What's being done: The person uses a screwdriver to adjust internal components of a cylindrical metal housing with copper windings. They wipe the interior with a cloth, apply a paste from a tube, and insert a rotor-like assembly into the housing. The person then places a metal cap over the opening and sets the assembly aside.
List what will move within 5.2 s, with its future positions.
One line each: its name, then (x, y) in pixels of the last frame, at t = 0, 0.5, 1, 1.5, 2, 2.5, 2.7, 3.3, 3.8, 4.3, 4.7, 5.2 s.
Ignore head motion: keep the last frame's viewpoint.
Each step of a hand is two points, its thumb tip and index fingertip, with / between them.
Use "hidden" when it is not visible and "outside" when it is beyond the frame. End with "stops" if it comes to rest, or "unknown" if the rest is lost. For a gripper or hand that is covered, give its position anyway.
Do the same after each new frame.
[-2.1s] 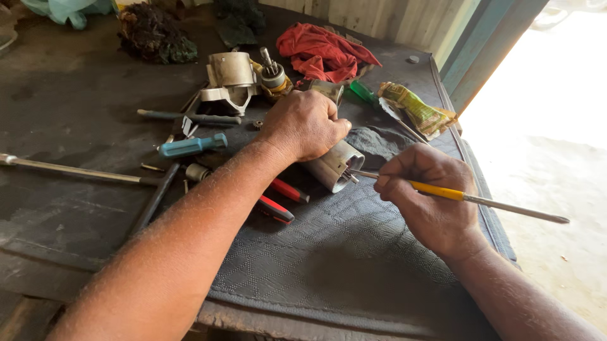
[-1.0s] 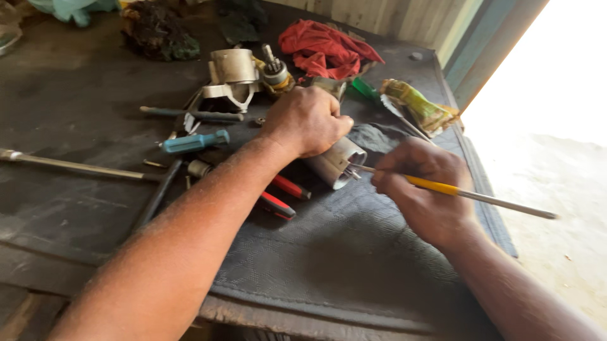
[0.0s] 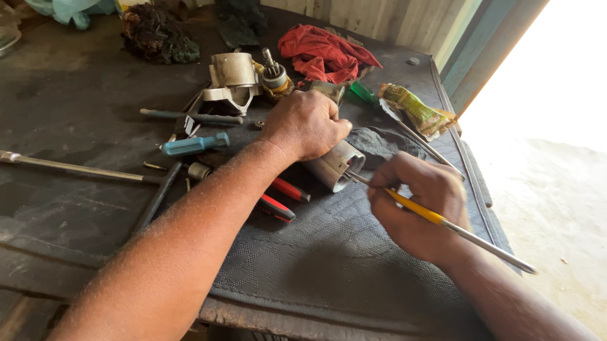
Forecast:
yellow-handled screwdriver: (419, 209) (412, 207) (435, 208) (407, 213) (437, 203) (425, 200) (426, 203) (428, 197) (445, 202) (435, 209) stops
dark grey wiping cloth: (379, 144) (378, 143) (373, 149) (374, 147) (373, 147) (373, 147) (371, 146) (366, 137) (376, 146) (366, 143) (360, 142) (367, 143)
left hand: (347, 124)/(334, 126) (346, 123)/(334, 127) (334, 133)/(332, 138) (338, 124)/(330, 131) (347, 126)/(337, 127) (357, 130)/(337, 128) (356, 124)/(337, 121) (343, 108)/(331, 106) (358, 116)/(339, 120) (352, 146)/(321, 118) (345, 147)/(289, 129) (360, 139)/(304, 120)
right hand: (372, 190)/(376, 185) (370, 190)/(375, 185) (385, 188)/(386, 188) (363, 191)/(369, 188) (386, 181)/(392, 182) (377, 184)/(379, 183) (377, 186)/(381, 185) (382, 183)/(386, 182) (394, 179)/(395, 180) (381, 189)/(385, 188) (375, 193)/(380, 193) (377, 191)/(383, 190)

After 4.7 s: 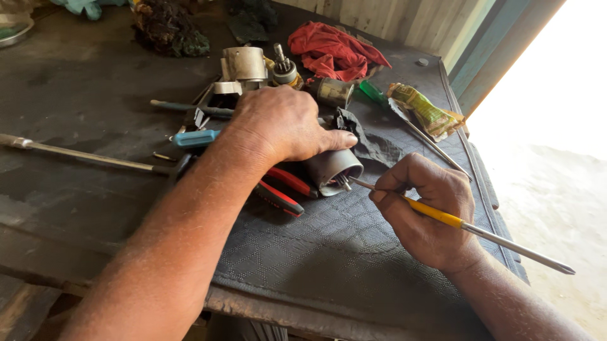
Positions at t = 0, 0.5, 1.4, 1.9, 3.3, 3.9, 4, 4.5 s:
cylindrical metal motor housing: (333, 169) (339, 166) (343, 165) (341, 166) (334, 166) (352, 156) (352, 158) (348, 162)
yellow-handled screwdriver: (437, 214) (438, 212) (427, 211) (425, 207) (426, 210) (445, 206) (451, 201) (452, 200)
dark grey wiping cloth: (367, 141) (373, 142) (375, 145) (372, 142) (369, 141) (382, 131) (383, 132) (379, 137)
left hand: (352, 145)/(297, 126) (367, 138)/(312, 117) (371, 135)/(328, 123) (370, 136)/(327, 121) (355, 137)/(329, 126) (354, 108)/(348, 98) (355, 113)/(351, 102) (357, 116)/(353, 105)
right hand: (381, 192)/(385, 192) (383, 190)/(389, 189) (378, 188)/(382, 187) (382, 189)/(384, 187) (378, 190)/(379, 189) (398, 180)/(403, 180) (403, 176)/(408, 177) (398, 184)/(399, 186)

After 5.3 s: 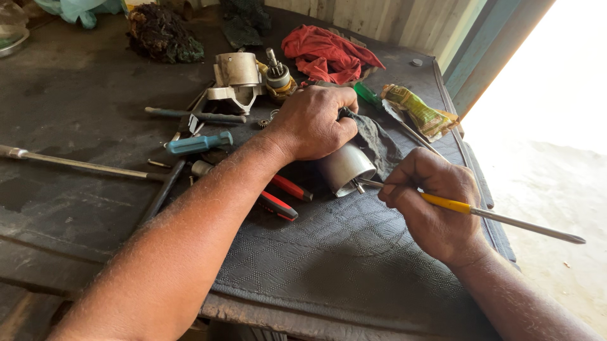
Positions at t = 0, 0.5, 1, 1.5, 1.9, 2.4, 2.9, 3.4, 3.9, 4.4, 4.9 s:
yellow-handled screwdriver: (446, 203) (435, 204) (445, 200) (439, 204) (457, 206) (430, 203) (438, 206) (447, 200) (442, 203) (434, 200) (437, 209)
dark grey wiping cloth: (374, 141) (373, 140) (372, 141) (369, 136) (371, 136) (366, 132) (358, 137) (365, 118) (366, 125) stops
left hand: (350, 121)/(350, 113) (348, 120)/(347, 114) (349, 121)/(344, 116) (355, 122)/(344, 114) (358, 124)/(347, 114) (355, 119)/(343, 112) (342, 119)/(332, 132) (338, 105)/(345, 108) (353, 113)/(351, 108) (352, 117)/(353, 121) (351, 118)/(354, 119)

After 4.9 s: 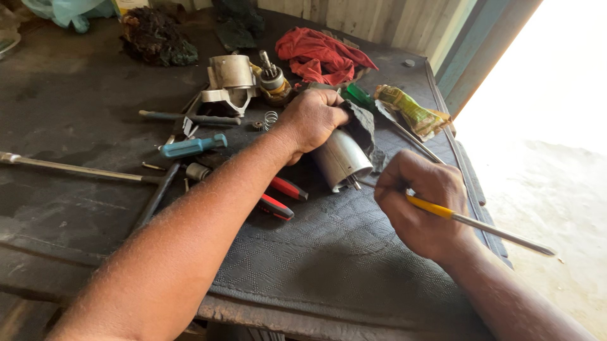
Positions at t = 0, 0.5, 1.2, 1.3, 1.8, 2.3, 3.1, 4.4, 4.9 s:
cylindrical metal motor housing: (340, 158) (333, 161) (330, 163) (330, 162) (330, 162) (331, 162) (338, 164) (340, 149) (327, 138)
yellow-handled screwdriver: (431, 207) (437, 201) (432, 204) (428, 204) (429, 206) (430, 170) (358, 159) stops
dark grey wiping cloth: (361, 128) (356, 131) (352, 130) (352, 131) (353, 131) (357, 133) (376, 108) (364, 162) (401, 176)
left hand: (346, 118)/(348, 120) (337, 119)/(339, 122) (337, 113)/(332, 123) (336, 114)/(331, 123) (337, 114)/(334, 122) (337, 114)/(335, 122) (364, 114)/(355, 92) (352, 110)/(347, 121) (324, 81)/(325, 109)
right hand: (382, 190)/(384, 189) (389, 186)/(388, 188) (382, 188)/(382, 188) (383, 188)/(381, 188) (379, 193)/(382, 192) (403, 163)/(406, 151) (372, 120)/(371, 111) (360, 162)/(369, 157) (393, 146)/(390, 142)

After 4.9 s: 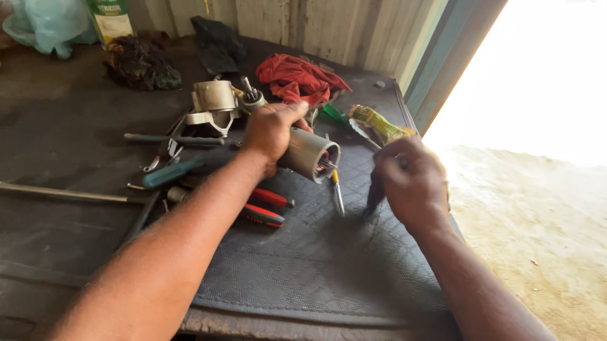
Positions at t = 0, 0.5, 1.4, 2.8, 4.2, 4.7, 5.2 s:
cylindrical metal motor housing: (308, 154) (307, 146) (335, 167) (331, 167) (333, 167) stops
dark grey wiping cloth: (378, 188) (385, 148) (365, 182) (346, 183) (358, 195) (354, 185) (361, 178)
left hand: (304, 102)/(306, 127) (292, 82)/(295, 108) (345, 129)/(326, 144) (332, 126)/(319, 138) stops
right hand: (370, 160)/(367, 156) (395, 144)/(395, 124) (362, 189)/(358, 175) (355, 177)/(359, 176) (346, 207)/(352, 195) (349, 195)/(356, 177) (353, 178)/(354, 178)

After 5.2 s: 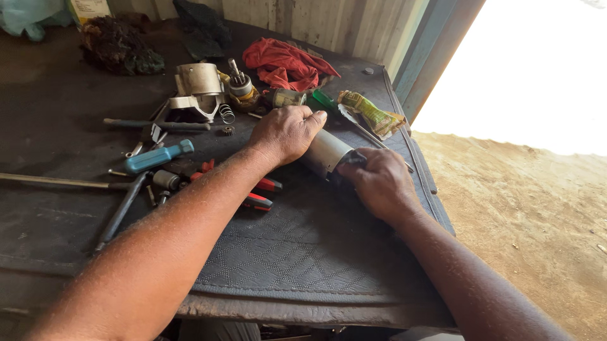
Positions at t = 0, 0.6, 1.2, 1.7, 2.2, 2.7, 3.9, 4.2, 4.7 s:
dark grey wiping cloth: (350, 166) (355, 167) (370, 171) (365, 169) (350, 176) (344, 172) (341, 170) (356, 174) (340, 174)
right hand: (343, 166)/(344, 165) (351, 165)/(358, 171) (370, 173)/(385, 162) (365, 161)/(369, 160) (343, 173)/(345, 167) (347, 176)/(342, 173) (348, 179)/(349, 180) (361, 164)/(361, 159) (336, 176)/(339, 167)

